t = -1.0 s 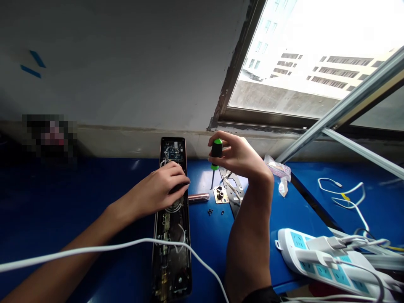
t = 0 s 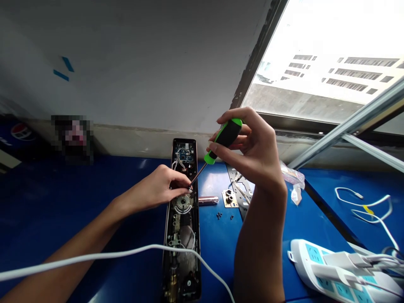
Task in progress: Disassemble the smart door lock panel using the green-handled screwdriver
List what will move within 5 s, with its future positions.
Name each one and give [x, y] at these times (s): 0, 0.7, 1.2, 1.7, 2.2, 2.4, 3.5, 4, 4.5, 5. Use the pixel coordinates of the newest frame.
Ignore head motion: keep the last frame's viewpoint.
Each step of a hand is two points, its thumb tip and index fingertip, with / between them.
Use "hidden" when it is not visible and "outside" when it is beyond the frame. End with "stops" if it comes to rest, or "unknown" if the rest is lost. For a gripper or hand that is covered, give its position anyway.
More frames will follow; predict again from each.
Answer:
green and black screwdriver: [218, 146] [218, 143] [220, 142] [221, 143] [221, 141] [222, 139] [211, 131] [191, 142] [182, 148] [174, 152]
left hand: [191, 191]/[195, 191] [193, 187]/[192, 186] [189, 183]/[187, 185] [191, 183]/[187, 185] [187, 184]/[190, 183] [187, 183]/[190, 182] [179, 182]/[183, 171] [174, 183]/[172, 183] [173, 184]/[176, 183] [171, 183]/[177, 183]
right hand: [215, 146]/[217, 126] [212, 145]/[219, 123] [211, 144]/[220, 121] [217, 141]/[223, 120] [213, 141]/[221, 117] [212, 137]/[224, 115] [206, 135]/[214, 97] [187, 150]/[186, 114] [181, 154]/[171, 126] [173, 156]/[157, 134]

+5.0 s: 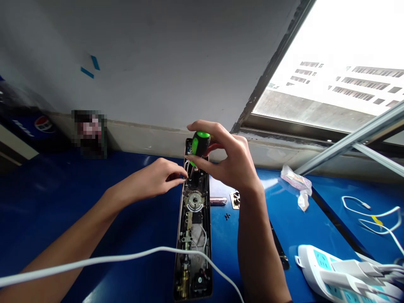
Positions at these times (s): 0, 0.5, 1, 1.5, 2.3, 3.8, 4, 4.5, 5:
green and black screwdriver: [199, 150] [199, 150] [198, 151] [200, 154] [199, 151] [201, 156] stops
left hand: [185, 180]/[190, 181] [180, 183]/[189, 191] [181, 185]/[188, 193] [183, 181]/[189, 185] [181, 183]/[185, 188] stops
right hand: [196, 154]/[186, 132] [196, 154]/[188, 132] [193, 155]/[187, 133] [195, 149]/[186, 131] [206, 143]/[188, 126] [199, 150]/[189, 134] [204, 146]/[188, 129] [202, 151]/[193, 135] [200, 154]/[190, 135]

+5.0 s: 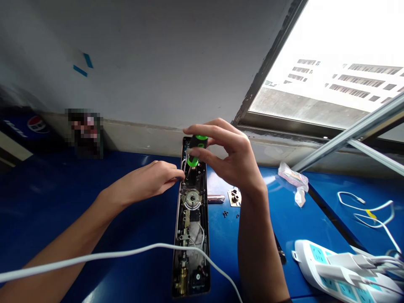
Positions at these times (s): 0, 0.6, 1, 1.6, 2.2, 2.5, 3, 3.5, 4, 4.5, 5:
green and black screwdriver: [196, 152] [202, 149] [223, 143] [220, 143] [225, 141] [221, 142] [229, 138] [218, 137] [217, 148] [216, 148] [213, 149]
left hand: [178, 180]/[182, 186] [183, 179]/[183, 177] [190, 181]/[189, 177] [190, 182]/[198, 167] [192, 181]/[198, 165] [192, 183]/[198, 168] [195, 181]/[200, 164] [197, 181]/[200, 160] [186, 176]/[185, 171] stops
right hand: [195, 151]/[184, 133] [207, 150]/[192, 129] [226, 141]/[227, 113] [222, 143]/[222, 114] [225, 140]/[232, 109] [220, 140]/[225, 111] [219, 134]/[238, 107] [212, 143]/[222, 95] [213, 152]/[211, 127] [211, 154]/[209, 132] [203, 154]/[201, 131]

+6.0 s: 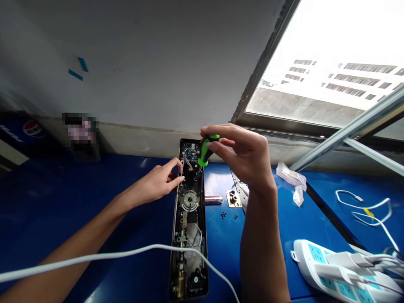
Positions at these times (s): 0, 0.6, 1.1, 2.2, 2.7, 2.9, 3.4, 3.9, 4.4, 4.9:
green and black screwdriver: [206, 152] [204, 154] [204, 160] [206, 160] [209, 158] [200, 158] [200, 163] [204, 161] [185, 159] [185, 161]
right hand: [210, 145]/[199, 128] [214, 142]/[199, 125] [215, 148]/[208, 132] [211, 156]/[201, 135] [205, 155]/[201, 137] [209, 151]/[191, 129] [204, 165]/[192, 149] [201, 163]/[198, 146] [193, 162]/[183, 147] [201, 168]/[175, 143]

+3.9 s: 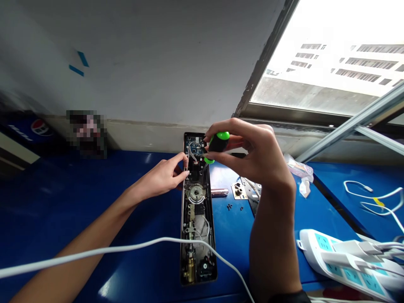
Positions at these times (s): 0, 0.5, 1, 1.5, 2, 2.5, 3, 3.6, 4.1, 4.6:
green and black screwdriver: [215, 150] [200, 148] [200, 150] [194, 146] [196, 146] [198, 145] [234, 143] [227, 189] [218, 208] [221, 207]
left hand: [192, 174]/[188, 170] [192, 173]/[189, 169] [193, 172]/[190, 168] [192, 171]/[187, 170] [192, 172]/[189, 169] [190, 174]/[188, 170] [192, 172]/[187, 170] [203, 194]/[194, 178] [211, 205]/[197, 181] [224, 201]/[220, 193]
right hand: [208, 154]/[204, 138] [199, 154]/[190, 138] [208, 159]/[181, 135] [195, 152]/[180, 134] [195, 153]/[185, 138] [194, 152]/[188, 137] [224, 137]/[231, 124] [227, 186]/[231, 187] [216, 201]/[215, 194] [239, 186]/[235, 184]

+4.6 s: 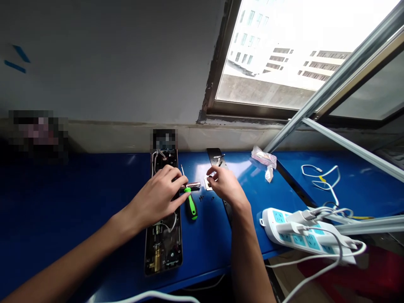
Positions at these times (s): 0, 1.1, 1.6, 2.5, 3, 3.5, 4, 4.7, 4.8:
small black lock part: hidden hidden hidden [211, 180] [212, 180] [193, 175] [163, 185] stops
left hand: [188, 192]/[187, 186] [188, 191]/[193, 192] [185, 189]/[191, 188] [190, 189]/[197, 188] [193, 189]/[200, 190] [169, 176]/[175, 173] [153, 180]/[162, 183] [155, 180]/[162, 182] [158, 180]/[164, 182]
right hand: [208, 179]/[206, 177] [207, 187]/[201, 186] [201, 187]/[198, 184] [212, 181]/[206, 177] [212, 183]/[210, 180] [195, 179]/[192, 173] [165, 191]/[159, 185] [168, 183]/[168, 180] [182, 178]/[185, 180]

